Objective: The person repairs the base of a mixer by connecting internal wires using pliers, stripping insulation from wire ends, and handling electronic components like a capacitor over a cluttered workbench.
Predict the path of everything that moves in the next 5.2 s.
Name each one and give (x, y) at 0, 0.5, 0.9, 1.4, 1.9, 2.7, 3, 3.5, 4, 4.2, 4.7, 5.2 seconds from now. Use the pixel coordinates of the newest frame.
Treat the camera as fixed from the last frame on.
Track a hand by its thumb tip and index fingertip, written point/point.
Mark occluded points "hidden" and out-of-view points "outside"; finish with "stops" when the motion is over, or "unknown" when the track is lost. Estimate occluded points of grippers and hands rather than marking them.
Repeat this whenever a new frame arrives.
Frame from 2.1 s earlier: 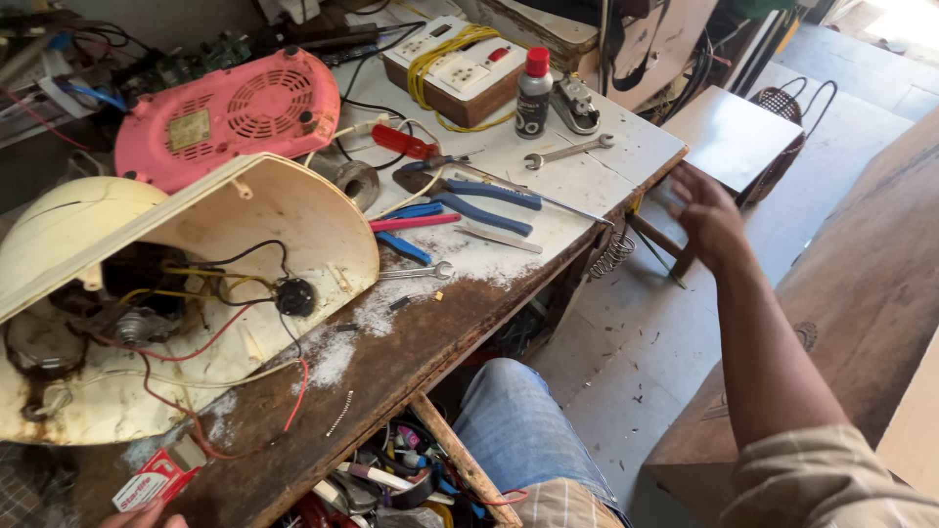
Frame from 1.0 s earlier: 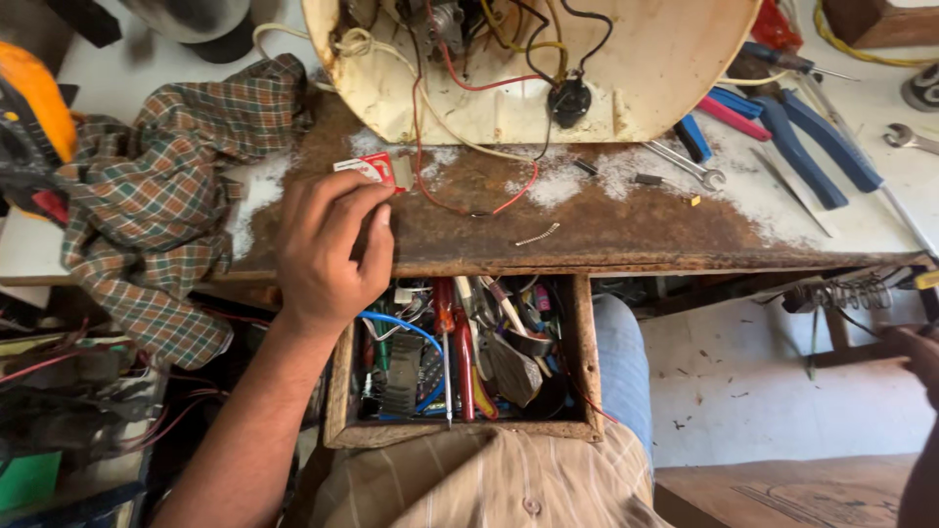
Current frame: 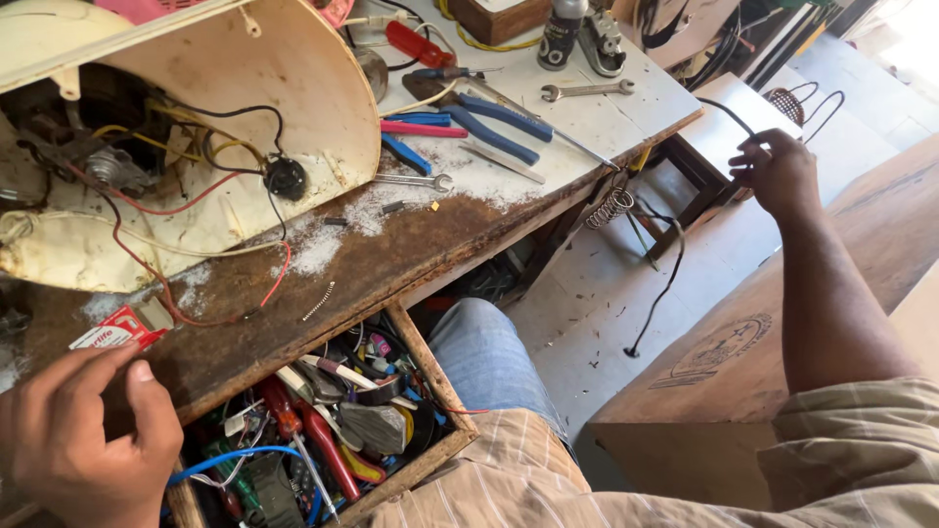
black power cord with plug: (729, 117) (737, 187) (691, 272) (653, 291) (668, 312) (667, 344) (679, 329) (631, 368) (653, 404) (731, 455) (714, 416) (703, 386)
left hand: (128, 395)/(129, 376) (215, 369)/(216, 356) (581, 366)/(589, 324) (613, 369)/(610, 358) (629, 334)/(605, 330) (650, 431)/(622, 395) (657, 368)/(638, 294) (619, 342)/(606, 354) (620, 419)/(629, 399) (690, 473)/(734, 406) (695, 385)/(690, 373) (636, 198)/(634, 197)
right hand: (751, 144)/(743, 147) (753, 131)/(758, 105) (717, 164)/(706, 140) (692, 217)/(671, 199) (663, 318)/(646, 326) (665, 306)/(650, 270) (763, 346)/(752, 324) (829, 423)/(815, 397) (810, 435)/(815, 427) (799, 416)/(809, 410) (715, 435)/(724, 433) (608, 483)/(601, 471)

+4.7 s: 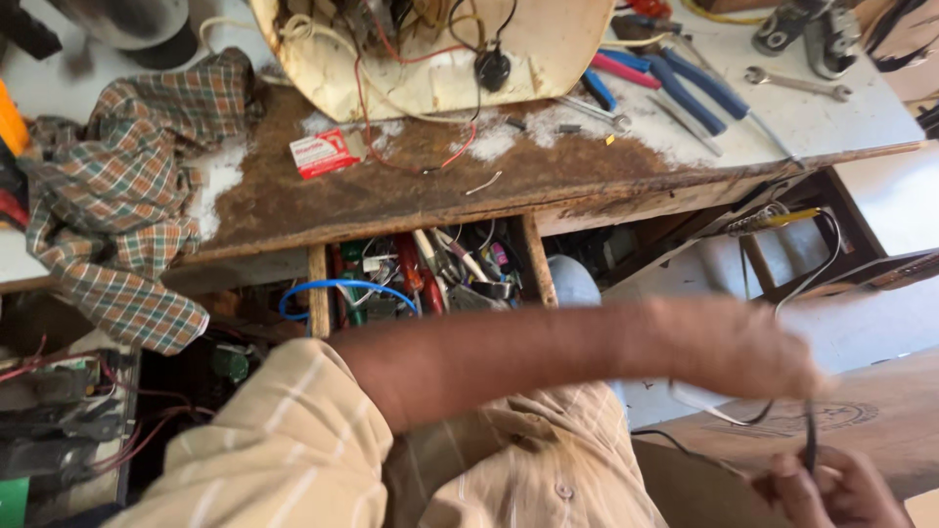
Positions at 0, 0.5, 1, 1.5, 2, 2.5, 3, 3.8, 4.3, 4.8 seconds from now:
black power cord with plug: (808, 425) (809, 404) (711, 263) (738, 309) (700, 83) (707, 169) (683, 175) (677, 160) stops
short coiled silver wire piece: (484, 183) (484, 183) (484, 183) (484, 183) (484, 183) (484, 183) (484, 183) (558, 208) (600, 222) hidden
small grey capacitor with thin leads: hidden hidden hidden hidden hidden hidden hidden (223, 170) (302, 192) (383, 215)
left hand: (802, 389)/(798, 380) (859, 160)/(851, 163) (581, 273)/(604, 269) (214, 110)/(217, 104) (256, 157)/(258, 146) unknown
right hand: (783, 459)/(793, 463) (650, 458)/(646, 446) (638, 427)/(629, 401) (765, 151)/(770, 93) outside outside outside (500, 215)/(476, 175) (619, 210)/(614, 195) (535, 214)/(563, 151)

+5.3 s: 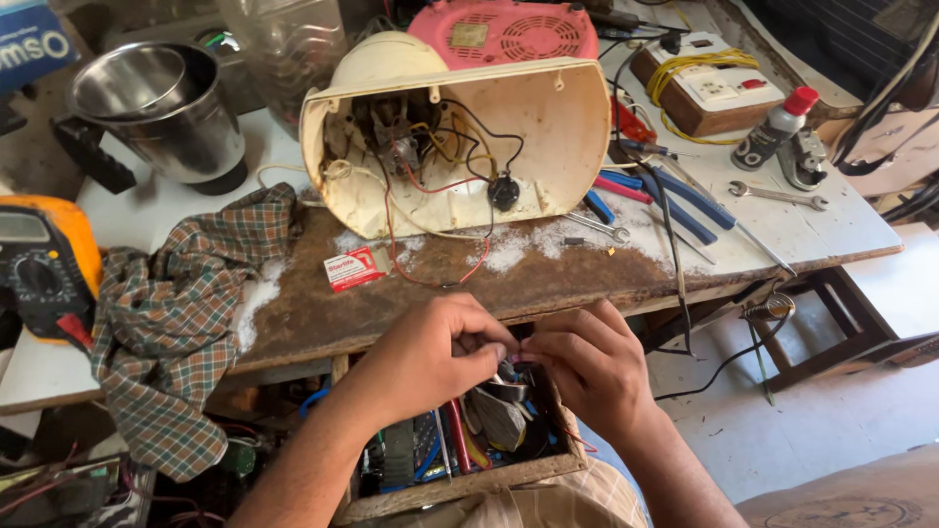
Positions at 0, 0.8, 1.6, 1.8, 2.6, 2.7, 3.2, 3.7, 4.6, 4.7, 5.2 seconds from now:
small grey capacitor with thin leads: (499, 352) (444, 333) (449, 275) (450, 278) (451, 276) (451, 276) (444, 278) (452, 277) (455, 277) (455, 278) (454, 264)
left hand: (491, 354)/(505, 347) (440, 355)/(447, 329) (438, 286)/(447, 270) (438, 285)/(447, 266) (440, 284)/(446, 262) (440, 284)/(446, 263) (440, 292)/(440, 267) (446, 289)/(447, 269) (451, 290)/(447, 264) (452, 288)/(448, 273) (432, 262)/(442, 287)
right hand: (535, 351)/(535, 345) (512, 322)/(503, 318) (480, 279)/(482, 275) (479, 273)/(480, 270) (490, 287)/(489, 260) (478, 290)/(486, 266) (482, 278)/(489, 273) (486, 277)/(493, 271) stops

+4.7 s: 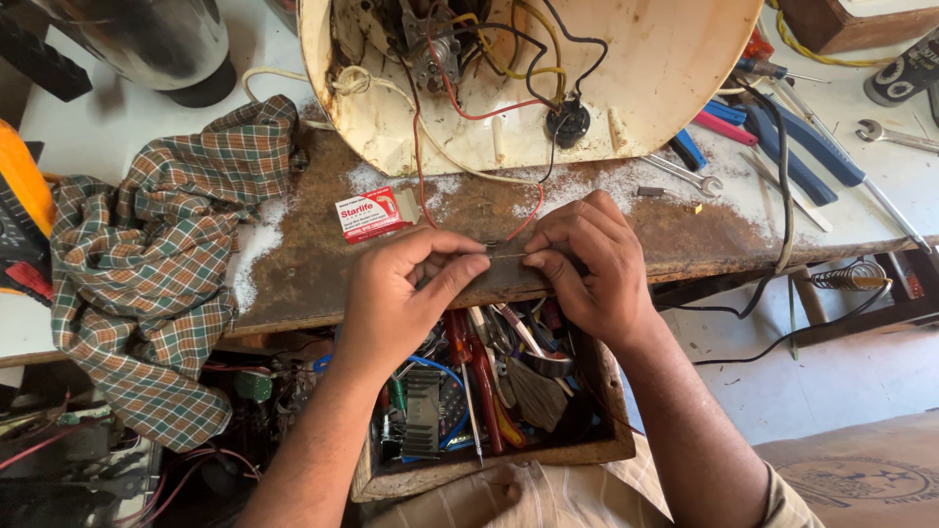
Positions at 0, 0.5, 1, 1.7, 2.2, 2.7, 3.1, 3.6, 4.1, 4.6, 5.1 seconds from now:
small grey capacitor with thin leads: (487, 254) (486, 235) (513, 265) (486, 275) (494, 262) (478, 255) (471, 252) (491, 256) (486, 253) (494, 254) (494, 250)
left hand: (483, 268)/(478, 247) (457, 234)/(468, 262) (519, 274)/(498, 251) (486, 240)/(489, 228) (493, 271)/(487, 256) (477, 227)/(458, 295) (461, 219)/(450, 290) (488, 228)/(474, 290) (478, 223)/(469, 291) (491, 227)/(475, 289) (490, 231)/(477, 288)
right hand: (531, 253)/(543, 247) (538, 251)/(548, 249) (535, 255)/(547, 247) (526, 261)/(538, 253) (533, 255)/(547, 247) (544, 245)/(557, 245) (559, 247)/(542, 241) (536, 245)/(544, 244) (571, 238)/(551, 241) (536, 245)/(550, 242) (542, 239)/(546, 230)

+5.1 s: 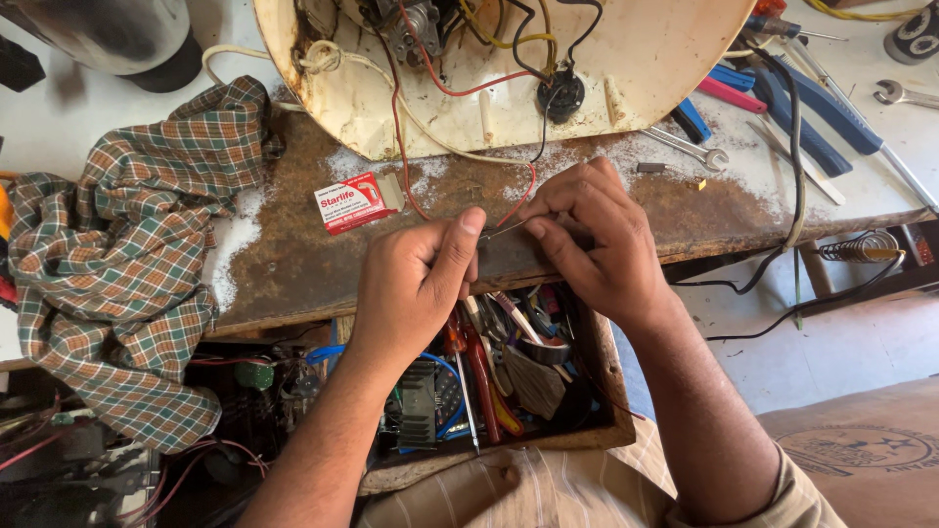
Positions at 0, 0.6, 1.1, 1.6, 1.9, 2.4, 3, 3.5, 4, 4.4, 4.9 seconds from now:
short coiled silver wire piece: hidden hidden (609, 167) (569, 198) (561, 203) (565, 204) (564, 205) (563, 209) (549, 218) (537, 222) (535, 227)
small grey capacitor with thin leads: (483, 238) (484, 241) (484, 239) (490, 233) (492, 229) (492, 227) (490, 227) (493, 228) (499, 233) (504, 230) hidden
left hand: (477, 218)/(466, 278) (479, 220)/(465, 282) (475, 220)/(465, 276) (486, 229)/(471, 258) (486, 229)/(469, 255) (485, 226)/(468, 254) (481, 226)/(469, 256) (483, 227)/(472, 255) (494, 231)/(476, 257) (504, 233)/(497, 243) (508, 234)/(509, 231)
right hand: (535, 224)/(539, 214) (544, 222)/(552, 215) (597, 182)/(604, 142) (582, 192)/(593, 183) (571, 203)/(581, 174) (561, 212)/(569, 181) (563, 211)/(570, 181) (560, 215)/(567, 185) (549, 227)/(551, 198) (536, 233)/(541, 202) (527, 237)/(531, 190)

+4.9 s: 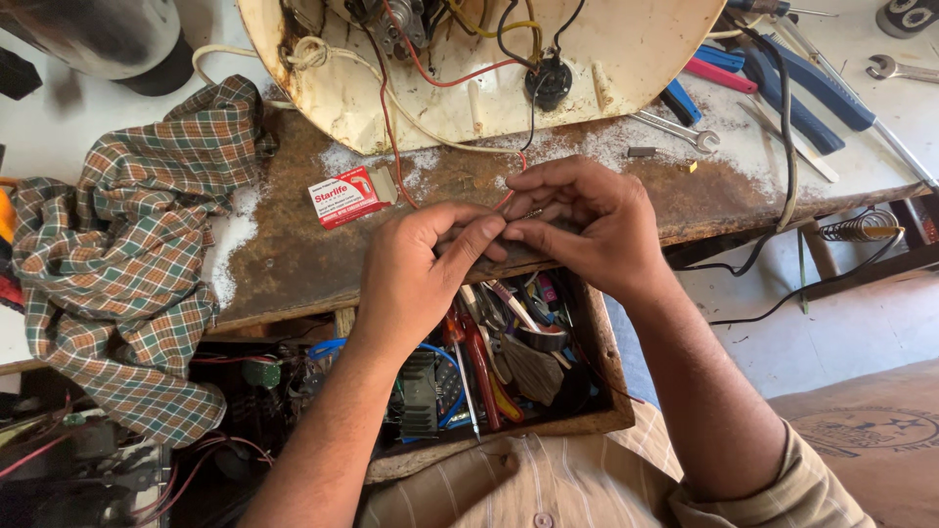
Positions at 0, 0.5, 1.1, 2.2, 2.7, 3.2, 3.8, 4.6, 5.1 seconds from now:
short coiled silver wire piece: (525, 216) (525, 213) (524, 210) (515, 221) (520, 231) (511, 223) (536, 284) (512, 285) (496, 285)
small grey capacitor with thin leads: hidden hidden (494, 221) (501, 223) (483, 221) (454, 224) (416, 183) (432, 208) (432, 210)
left hand: (497, 223)/(499, 220) (510, 225)/(530, 224) (499, 217)/(507, 228) (503, 222)/(511, 227) (510, 239)/(510, 235) (496, 235)/(499, 233) (440, 189)/(460, 166) (431, 200)/(444, 170) (424, 204)/(421, 180)
right hand: (517, 226)/(519, 179) (528, 228)/(531, 167) (531, 218)/(533, 195) (524, 222)/(524, 203) (533, 233)/(558, 209) (524, 220)/(542, 203) (546, 205)/(537, 199) (495, 236)/(495, 219) (469, 235)/(494, 216)

